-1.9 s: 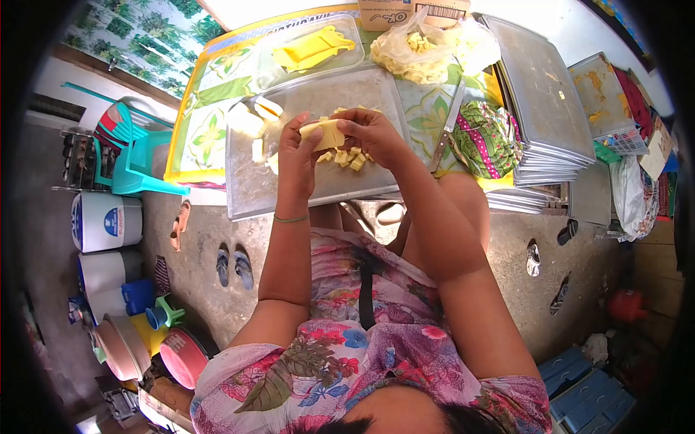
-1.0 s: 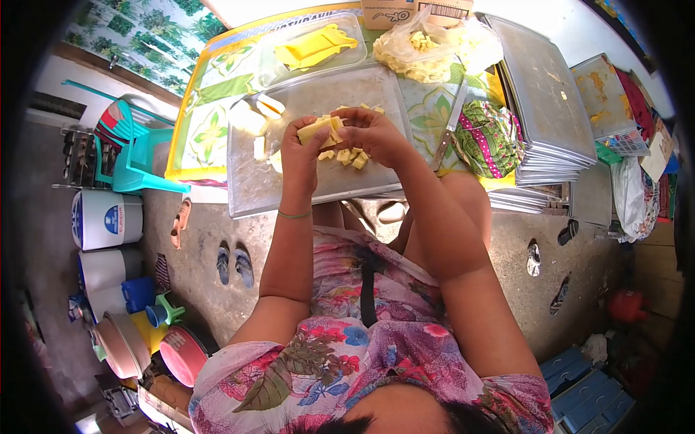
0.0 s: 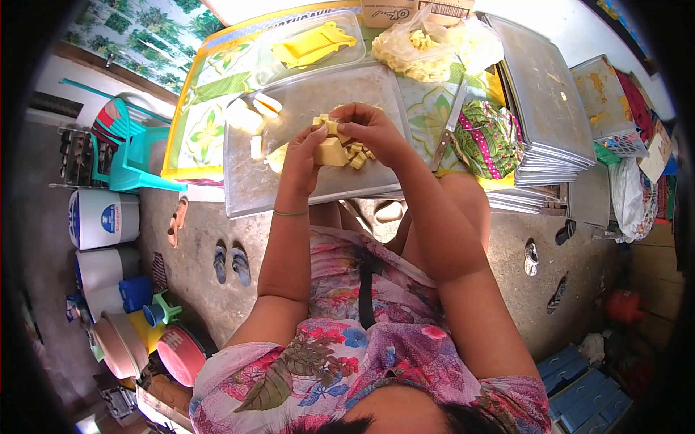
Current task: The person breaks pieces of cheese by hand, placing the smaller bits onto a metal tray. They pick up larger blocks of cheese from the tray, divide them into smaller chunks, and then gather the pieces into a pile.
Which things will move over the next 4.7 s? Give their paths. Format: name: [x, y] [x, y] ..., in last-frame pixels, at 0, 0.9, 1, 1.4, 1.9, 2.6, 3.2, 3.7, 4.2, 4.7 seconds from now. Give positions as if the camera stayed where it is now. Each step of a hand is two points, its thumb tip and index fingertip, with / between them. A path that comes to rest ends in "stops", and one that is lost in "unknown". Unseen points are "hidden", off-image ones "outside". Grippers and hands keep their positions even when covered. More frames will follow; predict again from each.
large pale yellow cheese block: [330, 152] [332, 150] [332, 150] [325, 144] [330, 133] [334, 131] [332, 133] [328, 129] [326, 128] [336, 135]
left hand: [322, 128]/[331, 127] [328, 126]/[332, 127] [325, 124]/[330, 127] [313, 123]/[322, 126] [323, 132]/[325, 119] [325, 130]/[324, 118] [330, 130]/[324, 122] [327, 129]/[321, 116] [321, 130]/[317, 114] [322, 132]/[327, 120]
right hand: [340, 125]/[335, 119] [340, 133]/[340, 101] [339, 134]/[340, 101] [351, 119]/[348, 111] [340, 121]/[334, 116] [341, 129]/[339, 118] [337, 128]/[336, 123] [340, 121]/[334, 116] [343, 123]/[334, 114] [343, 116]/[340, 118]

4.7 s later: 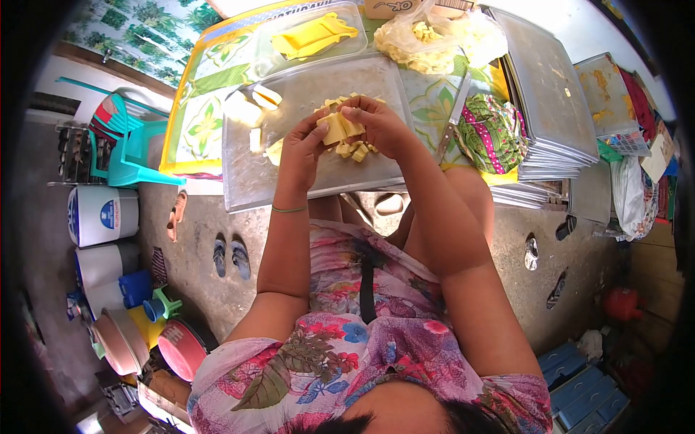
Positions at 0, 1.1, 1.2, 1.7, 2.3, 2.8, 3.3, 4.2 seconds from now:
right hand: [345, 109]/[342, 110] [341, 122]/[336, 110] [346, 112]/[337, 107] [336, 126]/[335, 111] [339, 129]/[335, 115] [342, 124]/[335, 115] [340, 119]/[336, 113] [343, 128]/[338, 109]

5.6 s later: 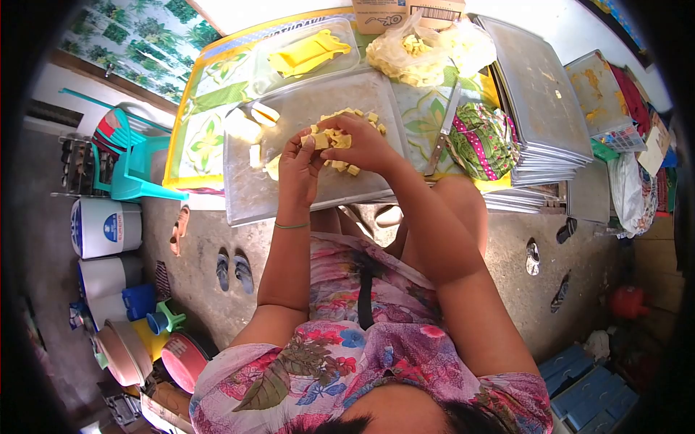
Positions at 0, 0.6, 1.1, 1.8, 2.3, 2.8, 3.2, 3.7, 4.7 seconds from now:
large pale yellow cheese block: [324, 140] [319, 135] [319, 138] [328, 138] [333, 135] stops
left hand: [309, 139]/[310, 130] [319, 143]/[315, 132] [313, 141]/[315, 130] [321, 141]/[325, 130] [323, 141]/[322, 129] [319, 146]/[324, 132] [321, 146]/[322, 129] [325, 148]/[324, 133] [321, 147]/[326, 133]
right hand: [327, 152]/[325, 128] [329, 144]/[329, 127] [335, 140]/[331, 122] [342, 131]/[332, 125] [333, 145]/[335, 130] [342, 133]/[337, 125] [335, 135]/[333, 128] [332, 144]/[331, 131] [340, 136]/[335, 128]

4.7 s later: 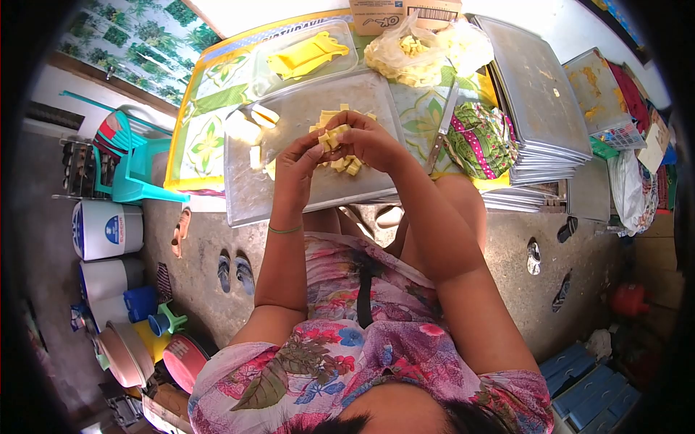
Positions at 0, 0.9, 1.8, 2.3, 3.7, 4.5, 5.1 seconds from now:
left hand: [319, 147]/[324, 134] [321, 148]/[327, 137] [327, 129]/[325, 124] [345, 126]/[342, 122] [332, 133]/[329, 126] [334, 132]/[328, 124] [337, 136]/[334, 125]
right hand: [337, 136]/[332, 128] [336, 132]/[332, 130] [353, 128]/[352, 116] [343, 130]/[347, 117] [337, 135]/[336, 125] [344, 130]/[341, 111] [336, 130]/[344, 127]

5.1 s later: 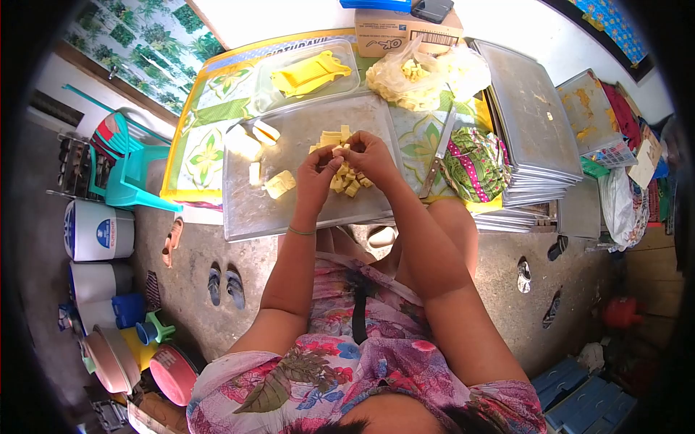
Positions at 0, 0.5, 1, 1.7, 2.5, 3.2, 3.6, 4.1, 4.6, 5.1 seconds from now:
small narrow cheese block: [255, 174] [255, 174] [255, 174] [255, 174] [255, 174] [255, 174] [255, 174] [255, 174] [280, 177] [313, 181]
left hand: [339, 158]/[336, 147] [337, 161]/[334, 150] [308, 162]/[303, 154] [261, 193]/[247, 184] [268, 198]/[253, 190] [270, 197]/[255, 189] [269, 199]/[255, 190] [267, 196]/[253, 189] [266, 174]/[251, 167] [320, 188]/[316, 171]
right hand: [338, 152]/[346, 149] [340, 157]/[344, 149] [350, 150]/[349, 138] [362, 163]/[367, 143] [364, 186]/[379, 160] [364, 187]/[376, 163] [361, 187]/[374, 162] [359, 183]/[372, 156] [360, 181]/[372, 156] [361, 175]/[367, 155]

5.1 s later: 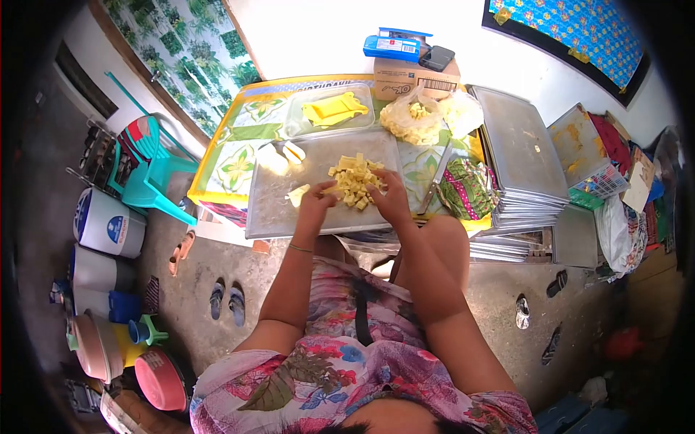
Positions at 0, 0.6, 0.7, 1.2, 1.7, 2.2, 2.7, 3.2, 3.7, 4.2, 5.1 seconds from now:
small narrow cheese block: [331, 191] [355, 191] [356, 195] [355, 194] [359, 196] [362, 193] [360, 195] [360, 198] stops
left hand: [336, 196]/[334, 183] [353, 198]/[352, 190] [352, 197]/[353, 188] [357, 199]/[356, 190] [353, 195]/[355, 187] [354, 196]/[354, 187] [352, 194]/[353, 186] [352, 193]/[354, 188] [357, 195]/[359, 191] stops
right hand: [370, 187]/[376, 172] [363, 198]/[362, 187] [365, 196]/[364, 186] stops

